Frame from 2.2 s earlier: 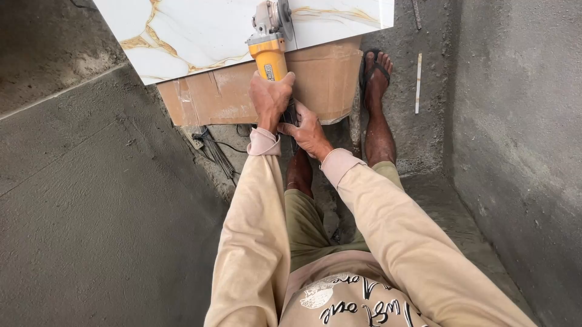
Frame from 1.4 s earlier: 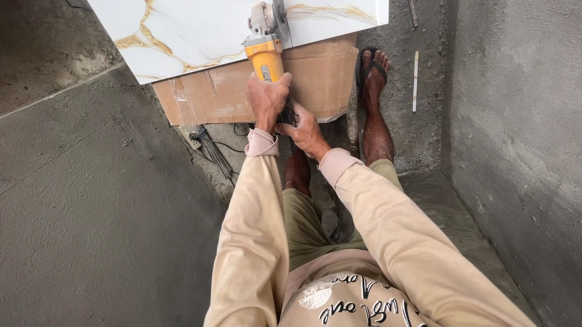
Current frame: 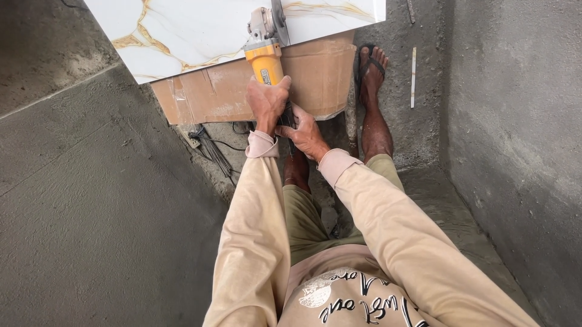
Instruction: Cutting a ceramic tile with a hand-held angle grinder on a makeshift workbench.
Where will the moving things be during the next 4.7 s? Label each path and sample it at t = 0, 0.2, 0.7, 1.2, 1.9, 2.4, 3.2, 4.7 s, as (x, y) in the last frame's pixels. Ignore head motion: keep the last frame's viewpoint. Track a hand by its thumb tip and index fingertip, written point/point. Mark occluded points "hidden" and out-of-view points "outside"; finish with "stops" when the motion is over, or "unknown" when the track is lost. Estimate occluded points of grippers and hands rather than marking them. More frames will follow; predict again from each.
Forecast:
yellow angle grinder: (266, 64) (265, 65) (265, 66) (266, 71) (267, 73) stops
left hand: (290, 81)/(272, 84) (289, 82)/(272, 85) (290, 83)/(272, 86) (290, 87)/(272, 91) (290, 89)/(273, 91) (290, 89)/(273, 92) (290, 91)/(273, 93) (290, 94)/(273, 96)

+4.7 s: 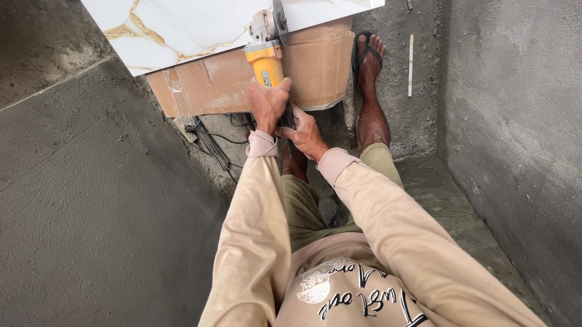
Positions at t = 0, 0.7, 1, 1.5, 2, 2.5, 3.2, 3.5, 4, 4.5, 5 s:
yellow angle grinder: (266, 65) (266, 65) (266, 66) (267, 70) (266, 70) (267, 70) (269, 73) (267, 69) (271, 83) (268, 70) (264, 60)
left hand: (289, 82)/(272, 85) (289, 82)/(271, 86) (289, 82)/(272, 86) (291, 86)/(272, 88) (291, 87)/(273, 90) (292, 86)/(274, 90) (292, 88)/(274, 92) (292, 85)/(273, 89) (294, 95)/(277, 99) (292, 84)/(273, 89) (289, 76)/(269, 80)
right hand: (272, 128)/(279, 101) (272, 128)/(278, 101) (271, 128)/(278, 102) (271, 131)/(277, 107) (271, 132)/(278, 114) (273, 130)/(279, 108) (273, 134)/(279, 112) (273, 132)/(279, 108) (273, 141)/(280, 115) (271, 131)/(278, 107) (270, 123)/(276, 98)

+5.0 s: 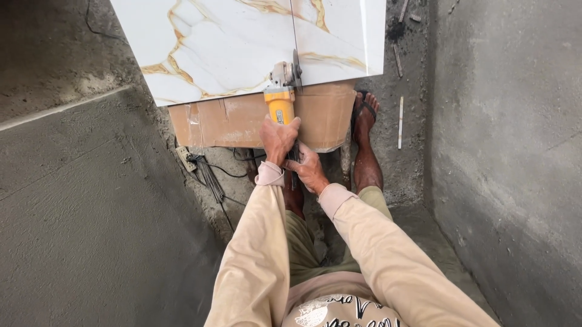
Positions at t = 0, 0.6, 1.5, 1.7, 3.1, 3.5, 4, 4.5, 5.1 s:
yellow angle grinder: (280, 106) (279, 95) (224, 82) (214, 78) outside outside outside outside outside
left hand: (300, 121)/(282, 123) (298, 111)/(281, 112) (255, 84)/(237, 86) (243, 83)/(227, 82) outside outside outside outside outside
right hand: (279, 160)/(286, 139) (276, 149)/(284, 127) (368, 23)/(378, 22) (364, 24)/(372, 24) outside outside outside (415, 42)/(434, 45) (402, 153)/(413, 146)

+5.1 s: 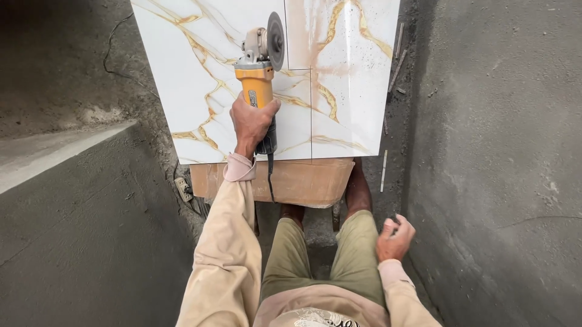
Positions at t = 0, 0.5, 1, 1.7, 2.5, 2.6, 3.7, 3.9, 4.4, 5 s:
yellow angle grinder: (256, 85) (262, 89) (264, 84) outside outside outside outside outside stops
left hand: (278, 103)/(260, 100) (280, 102)/(264, 102) (281, 98)/(265, 97) (281, 16)/(262, 19) outside outside outside outside stops
right hand: (390, 221)/(398, 216) (371, 193)/(379, 187) (370, 185)/(382, 181) (374, 181)/(383, 176) (375, 178)/(384, 174) (375, 178)/(384, 173) (376, 177)/(385, 172) stops

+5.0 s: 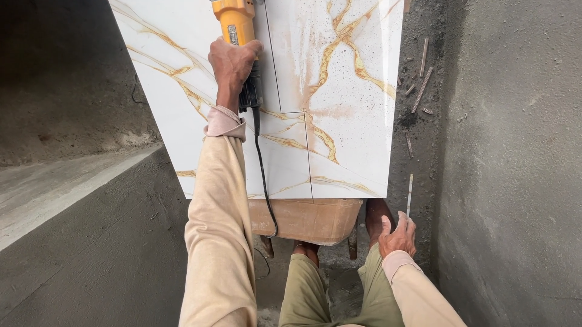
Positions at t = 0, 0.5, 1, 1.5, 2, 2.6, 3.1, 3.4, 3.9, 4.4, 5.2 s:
yellow angle grinder: (236, 25) (239, 35) (242, 60) (246, 76) (248, 86) (252, 98) (255, 118) (257, 126) (259, 133) stops
left hand: (257, 47)/(244, 51) (259, 55)/(246, 60) (261, 80)/(246, 83) (265, 95)/(250, 100) (266, 105)/(254, 110) (269, 115)/(255, 120) (272, 133)/(259, 136) (271, 145)/(259, 140) (274, 151)/(260, 146) stops
right hand: (386, 219)/(400, 212) (385, 220)/(398, 214) (383, 223)/(398, 216) (381, 226)/(395, 219) (380, 229)/(395, 222) stops

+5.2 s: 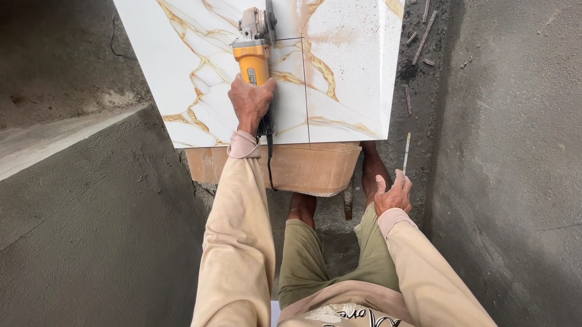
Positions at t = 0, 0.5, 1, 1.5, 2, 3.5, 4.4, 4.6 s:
yellow angle grinder: (253, 64) (253, 65) (237, 69) (229, 67) (226, 70) (226, 87) outside outside
left hand: (273, 83)/(253, 81) (271, 84)/(253, 82) (261, 80)/(247, 76) (254, 77)/(244, 72) (250, 80)/(240, 75) (251, 77)/(240, 81) outside outside
right hand: (378, 178)/(397, 171) (377, 178)/(396, 171) (398, 157)/(404, 153) (402, 78)/(385, 99) (403, 80)/(385, 102) outside outside outside

